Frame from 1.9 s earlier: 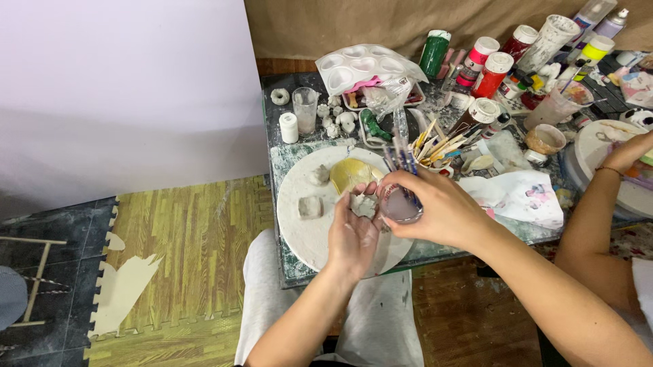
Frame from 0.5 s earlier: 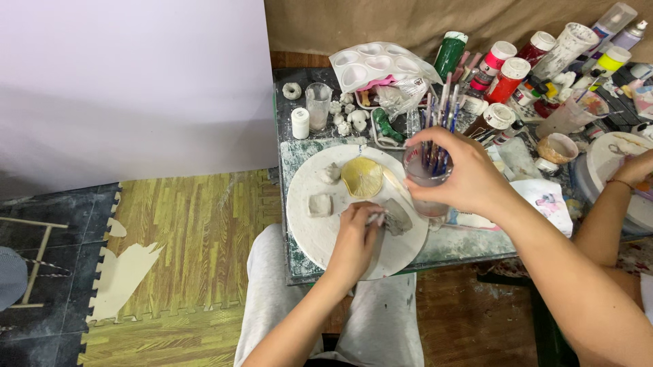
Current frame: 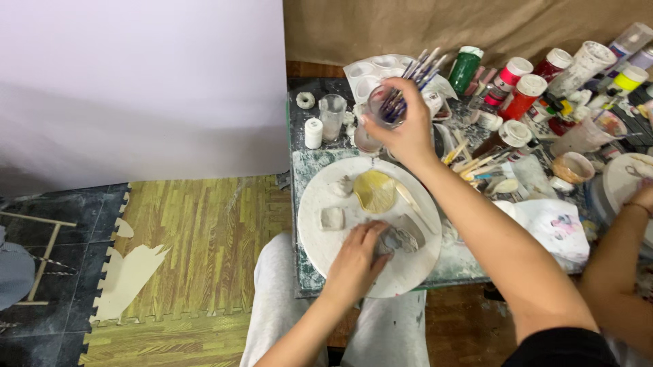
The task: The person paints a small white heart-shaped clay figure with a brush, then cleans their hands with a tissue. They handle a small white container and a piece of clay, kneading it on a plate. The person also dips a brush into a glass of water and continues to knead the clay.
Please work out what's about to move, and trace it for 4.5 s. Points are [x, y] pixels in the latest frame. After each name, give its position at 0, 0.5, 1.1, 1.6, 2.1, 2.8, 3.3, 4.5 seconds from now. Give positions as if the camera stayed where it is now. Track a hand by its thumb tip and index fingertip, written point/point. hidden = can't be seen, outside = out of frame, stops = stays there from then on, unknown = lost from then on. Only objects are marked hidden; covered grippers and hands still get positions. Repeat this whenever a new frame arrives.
clear cup of paintbrushes: [382, 114] [346, 133] [345, 145] stops
small rounded lump of grey clay: [386, 242] [383, 246] [378, 244] [375, 245] [382, 249] [372, 249] hidden hidden
left hand: [388, 257]/[384, 224] [386, 264]/[387, 228] [385, 259]/[380, 228] [384, 254]/[376, 229] [384, 256]/[377, 229] [360, 247]/[362, 222] [330, 229]/[317, 200] [288, 235]/[278, 219]
right hand: [365, 121]/[382, 88] [333, 145]/[342, 115] [340, 157]/[346, 121] [416, 232]/[424, 206] [405, 253]/[409, 230] [374, 268]/[376, 240] [353, 250]/[352, 219] [332, 223]/[335, 190]

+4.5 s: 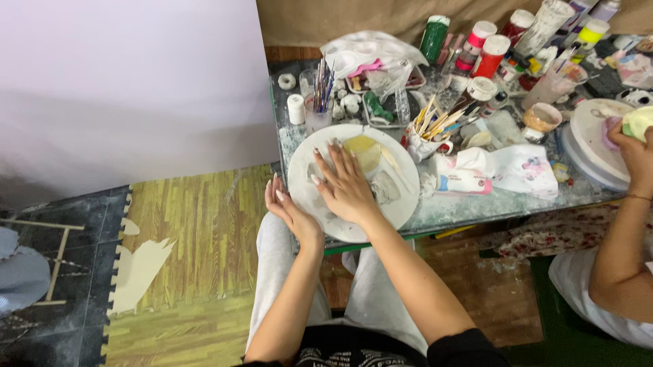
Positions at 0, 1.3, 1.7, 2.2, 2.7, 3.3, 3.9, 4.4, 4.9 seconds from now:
left hand: [279, 194]/[270, 183] [277, 199]/[269, 187] [277, 198]/[269, 187] [277, 197]/[269, 187] [299, 196]/[283, 180] [316, 195]/[306, 171] [325, 202]/[293, 171] [323, 201]/[296, 173] [321, 202]/[299, 176]
right hand: [318, 180]/[317, 150] [313, 195]/[301, 168] [315, 198]/[305, 168] [317, 186]/[309, 156] [362, 175]/[353, 148] [354, 224]/[348, 200] [339, 213]/[357, 186] [339, 233]/[347, 203] [340, 230]/[342, 198]

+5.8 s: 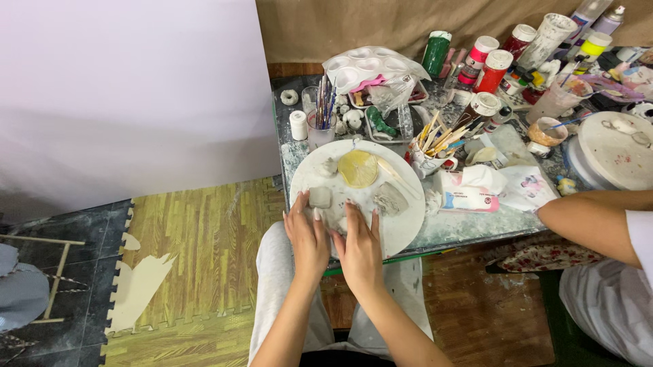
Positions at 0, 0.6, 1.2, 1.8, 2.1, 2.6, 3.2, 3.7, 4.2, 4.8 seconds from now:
small rounded lump of grey clay: [345, 222] [355, 202] [342, 223] [337, 222] [345, 225] [360, 224] [364, 224] [373, 229] [380, 230] [371, 223]
left hand: [317, 217]/[302, 195] [316, 216]/[301, 196] [316, 219]/[304, 199] [312, 223]/[305, 199] [313, 225]/[304, 199] [375, 238]/[352, 225] [376, 235]/[350, 234] [380, 244]/[356, 244] [385, 255]/[361, 238] [380, 238]/[353, 193]
right hand: [334, 230]/[350, 202] [351, 212]/[355, 186] [342, 234]/[347, 213] [333, 235]/[342, 208] [342, 238]/[354, 207] [363, 241]/[369, 210] [369, 237]/[362, 194] [372, 238]/[359, 205] [376, 242]/[368, 208] [358, 225]/[361, 200]

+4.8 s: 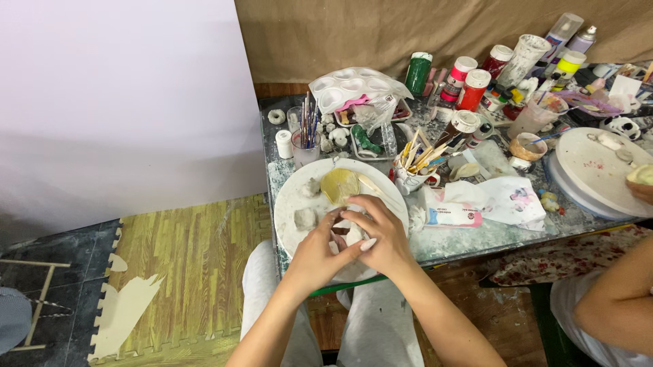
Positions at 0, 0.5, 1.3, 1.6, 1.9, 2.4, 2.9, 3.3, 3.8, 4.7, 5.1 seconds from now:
small rounded lump of grey clay: [352, 234] [344, 224] [351, 247] hidden hidden hidden hidden [332, 240] [330, 240] [328, 240] [343, 240]
left hand: [362, 249]/[338, 206] [346, 226]/[346, 203] [341, 231]/[343, 209] [339, 217]/[334, 190] [337, 229]/[323, 213] [344, 279]/[341, 218] [356, 308]/[356, 218] [297, 225]/[312, 165] [310, 205]/[326, 167] [323, 217]/[317, 189] [339, 212]/[328, 185]
right hand: [342, 237]/[344, 212] [338, 252]/[351, 191] [370, 218]/[362, 189] [355, 214]/[355, 182] [340, 217]/[342, 194] [346, 219]/[335, 221] [378, 211]/[354, 219] [350, 223]/[340, 186] [323, 233]/[313, 192] [352, 231]/[354, 197] [341, 220]/[351, 191]

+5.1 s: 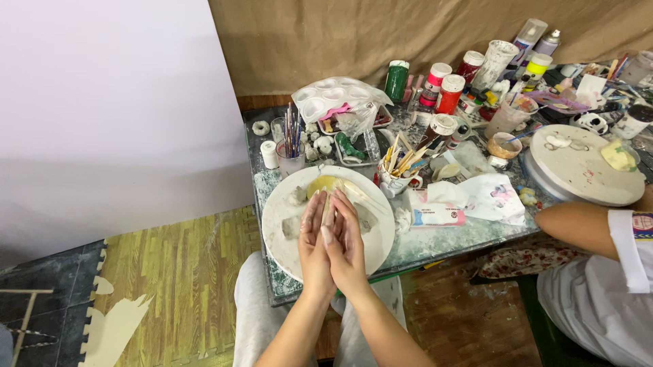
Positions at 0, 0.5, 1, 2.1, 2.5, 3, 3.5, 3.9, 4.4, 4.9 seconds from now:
small rounded lump of grey clay: [332, 248] [352, 245] [350, 249] [350, 255] [350, 257] [330, 268] [334, 266] [338, 265] [342, 263] [348, 267]
left hand: [327, 221]/[315, 195] [367, 277]/[345, 215] [340, 251]/[319, 217] [365, 261]/[351, 221] [363, 256]/[315, 215] [313, 238]/[316, 205] [310, 253]/[328, 214] [328, 268]/[360, 236] [316, 263]/[316, 217] [328, 260]/[320, 223]
right hand: [329, 228]/[337, 199] [362, 225]/[344, 210] [362, 224]/[354, 242] [369, 234]/[337, 213] [378, 236]/[353, 214] [337, 254]/[335, 224] [332, 256]/[332, 224] [332, 252]/[346, 214] [322, 258]/[340, 218] [352, 234]/[332, 231]

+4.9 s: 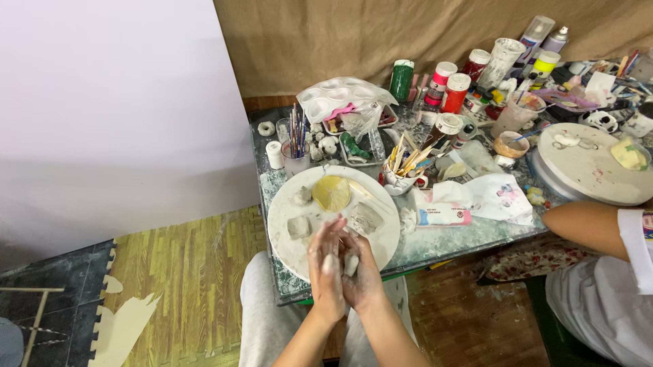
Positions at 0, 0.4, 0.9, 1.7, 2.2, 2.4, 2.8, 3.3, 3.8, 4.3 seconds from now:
left hand: [331, 257]/[323, 220] [359, 250]/[367, 227] [367, 257]/[372, 239] [307, 229]/[337, 248] [333, 254]/[350, 225] [348, 255]/[346, 216] [338, 263]/[347, 211] [322, 274]/[320, 213] [328, 289]/[315, 226] [331, 283]/[313, 229]
right hand: [356, 231]/[335, 228] [377, 230]/[348, 211] [393, 226]/[367, 206] [360, 231]/[348, 213] [368, 233]/[341, 216] [364, 232]/[337, 217] [357, 239]/[338, 223] [333, 254]/[329, 233] [335, 250]/[333, 236] [332, 261]/[343, 214]

